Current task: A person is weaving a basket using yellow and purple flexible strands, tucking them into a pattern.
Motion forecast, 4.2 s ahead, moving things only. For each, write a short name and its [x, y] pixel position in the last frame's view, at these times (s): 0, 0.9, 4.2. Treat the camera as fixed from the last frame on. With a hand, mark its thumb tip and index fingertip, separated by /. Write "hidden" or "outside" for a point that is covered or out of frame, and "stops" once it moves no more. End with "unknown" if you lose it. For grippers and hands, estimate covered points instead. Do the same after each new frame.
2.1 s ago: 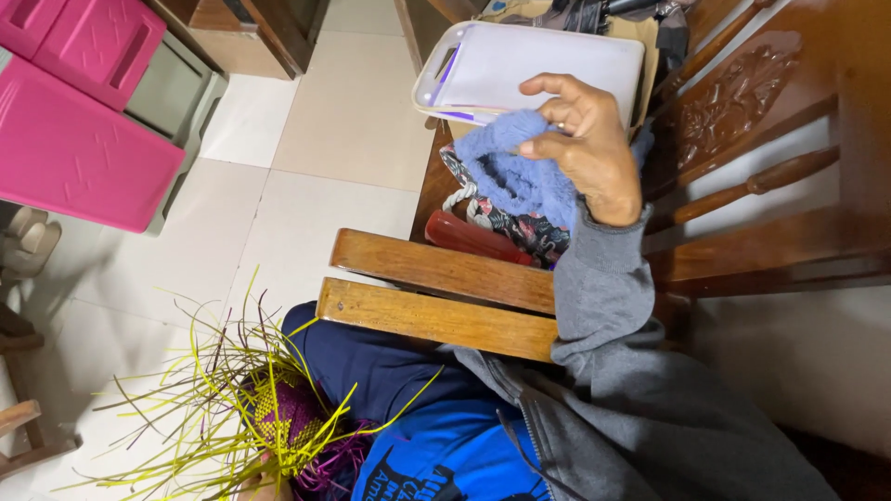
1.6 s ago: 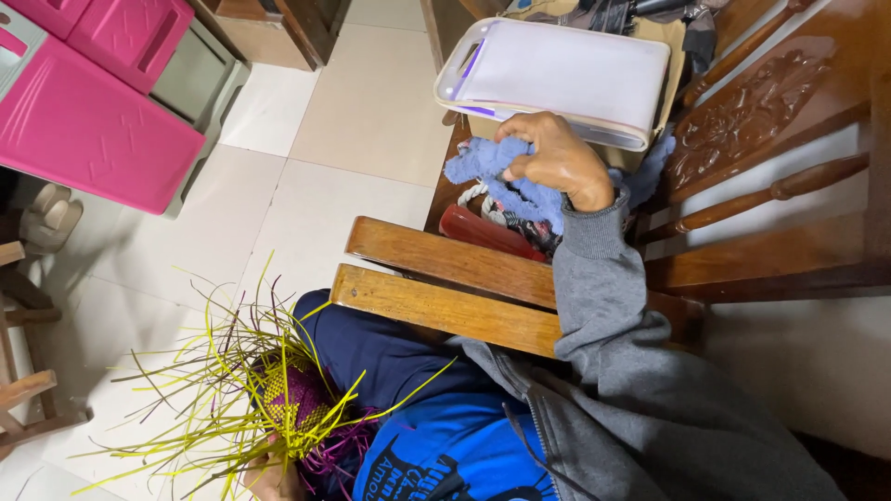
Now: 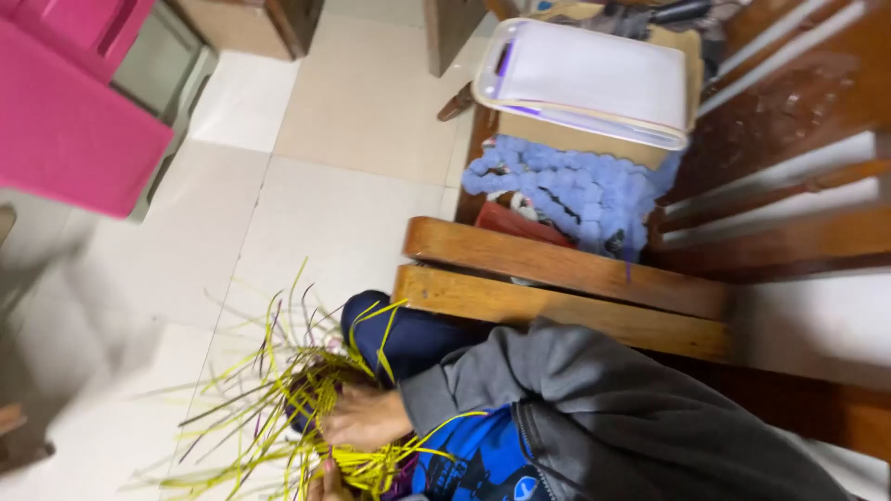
yellow and purple woven basket: [334, 406] [375, 282] [358, 383]
right hand: [341, 442]/[345, 440] [372, 329]/[389, 330] [341, 421]/[345, 420]

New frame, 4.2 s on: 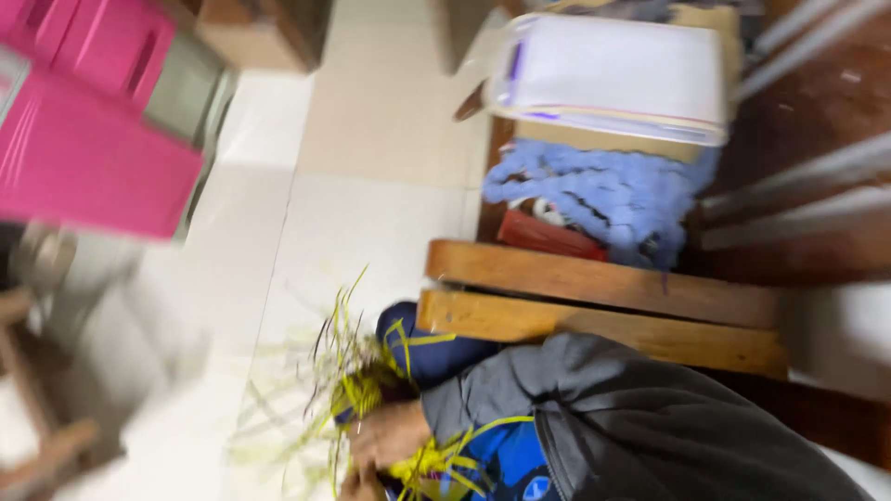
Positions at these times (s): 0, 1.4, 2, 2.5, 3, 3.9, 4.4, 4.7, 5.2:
yellow and purple woven basket: [379, 424] [354, 442] [351, 443] [349, 453] [343, 448] [349, 436] [351, 444] [357, 437] [358, 432]
left hand: [370, 454]/[383, 474] [366, 474]/[369, 468] [368, 471]/[364, 461] [368, 460]/[373, 459] [359, 463]/[360, 456] [367, 458]/[376, 456] [367, 455]/[366, 452] [366, 456]/[372, 453] [353, 453]/[360, 454]
right hand: [361, 473]/[366, 469] [343, 490]/[340, 491] [340, 480]/[340, 481] [337, 480]/[339, 485] [342, 481]/[350, 474] [353, 467]/[350, 474] [338, 465]/[331, 463] [358, 453]/[356, 463] [408, 476]/[398, 456]

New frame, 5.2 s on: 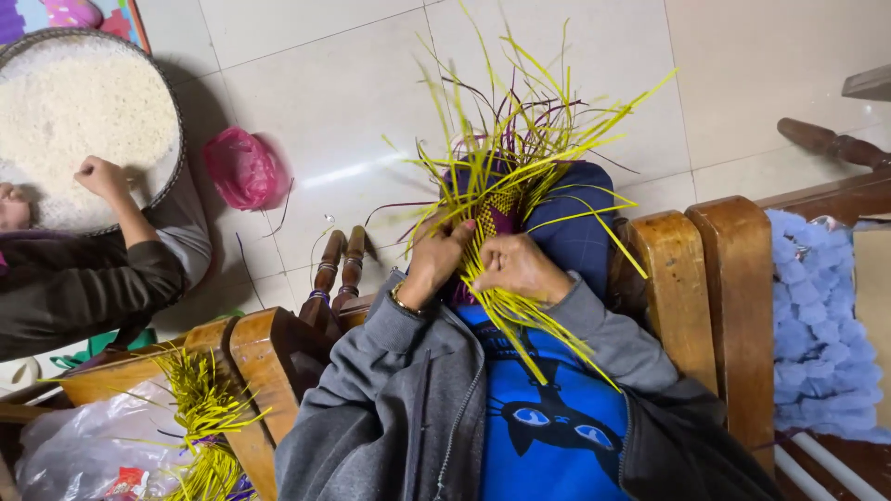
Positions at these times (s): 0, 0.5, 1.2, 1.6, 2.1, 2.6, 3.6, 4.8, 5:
left hand: [472, 222]/[468, 226] [487, 218]/[474, 221] [462, 225]/[452, 224] [458, 230]/[461, 233] [453, 235]/[456, 233] [459, 233]/[459, 233] [464, 229]/[469, 226] [458, 231]/[463, 227] [456, 226]/[459, 227]
right hand: [474, 284]/[485, 267] [482, 224]/[479, 213] [449, 247]/[446, 238] [469, 225]/[461, 219] [462, 231]/[454, 227] [470, 216]/[459, 219] [473, 232]/[478, 253] [466, 216]/[461, 216] [482, 217]/[476, 212]

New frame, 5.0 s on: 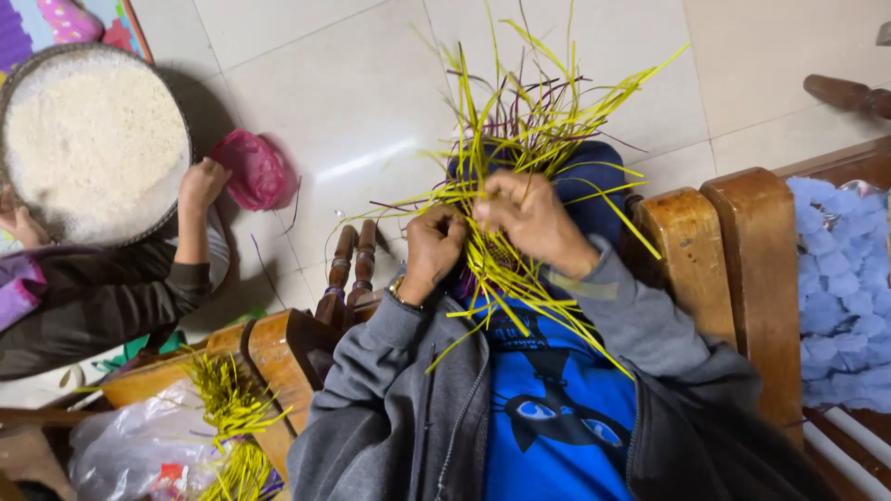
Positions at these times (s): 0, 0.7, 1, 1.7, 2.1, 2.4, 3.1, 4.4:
right hand: [482, 213]/[475, 209] [471, 212]/[473, 215] [470, 216]/[475, 211] [483, 232]/[493, 238] [486, 206]/[481, 203] [473, 214]/[481, 215] [466, 194]/[467, 183] [479, 206]/[479, 199]

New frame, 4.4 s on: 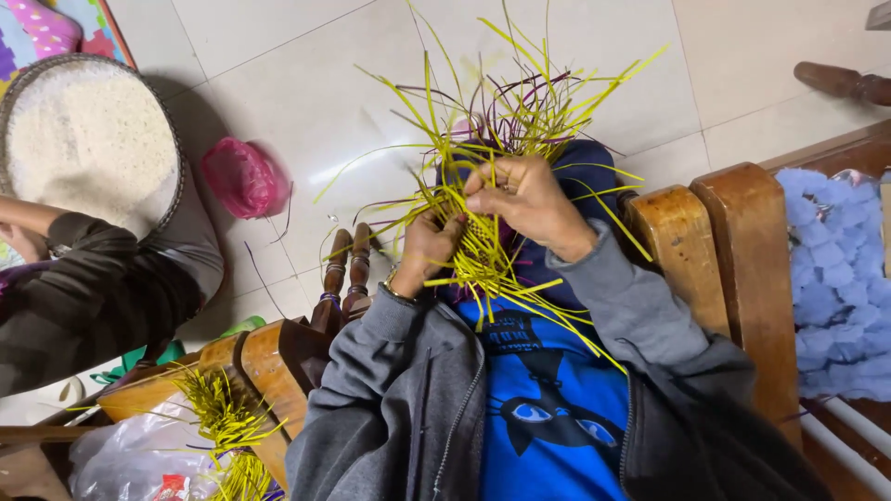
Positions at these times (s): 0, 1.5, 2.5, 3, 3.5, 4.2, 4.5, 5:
yellow and purple woven basket: [487, 220] [492, 211] [493, 201] [493, 209] [451, 206] [465, 217] [474, 215] [479, 202]
left hand: [462, 218]/[465, 216] [472, 220]/[467, 218] [469, 216]/[469, 218] [470, 204]/[463, 216] [411, 227]/[413, 226] [441, 227]/[438, 229] [449, 222]/[449, 226] [452, 224]/[447, 229]
right hand: [469, 205]/[469, 198] [468, 209]/[463, 209] [471, 230]/[474, 225] [582, 315]/[485, 342] [450, 318]/[438, 266] [500, 288]/[476, 275] [496, 245]/[479, 230] [452, 219]/[438, 214]

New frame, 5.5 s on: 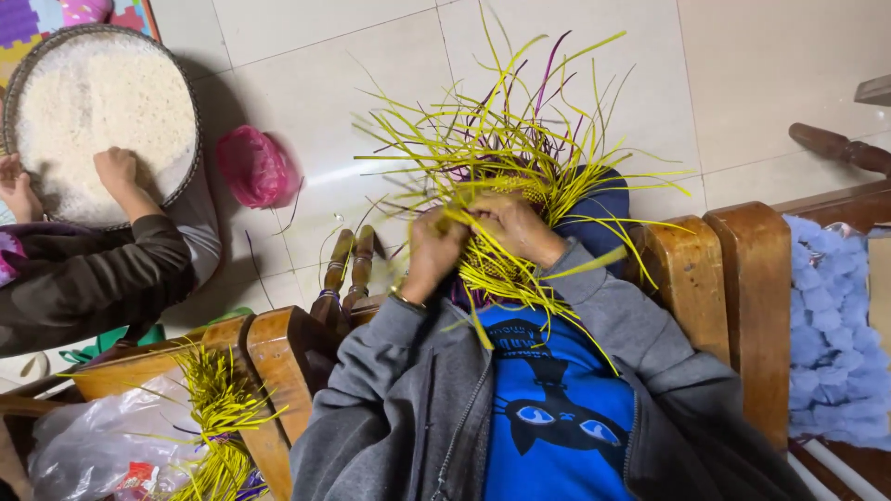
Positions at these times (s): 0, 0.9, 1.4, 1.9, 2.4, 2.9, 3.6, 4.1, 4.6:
left hand: [473, 221]/[470, 219] [442, 240]/[446, 242] [451, 247]/[454, 252] stops
right hand: [473, 218]/[461, 217] [454, 243]/[444, 242] [457, 254]/[448, 262] [472, 249]/[475, 263] [470, 251]/[467, 259] [472, 250]/[474, 260] [468, 249]/[466, 243] [450, 225]/[443, 228] [462, 255]/[467, 260]

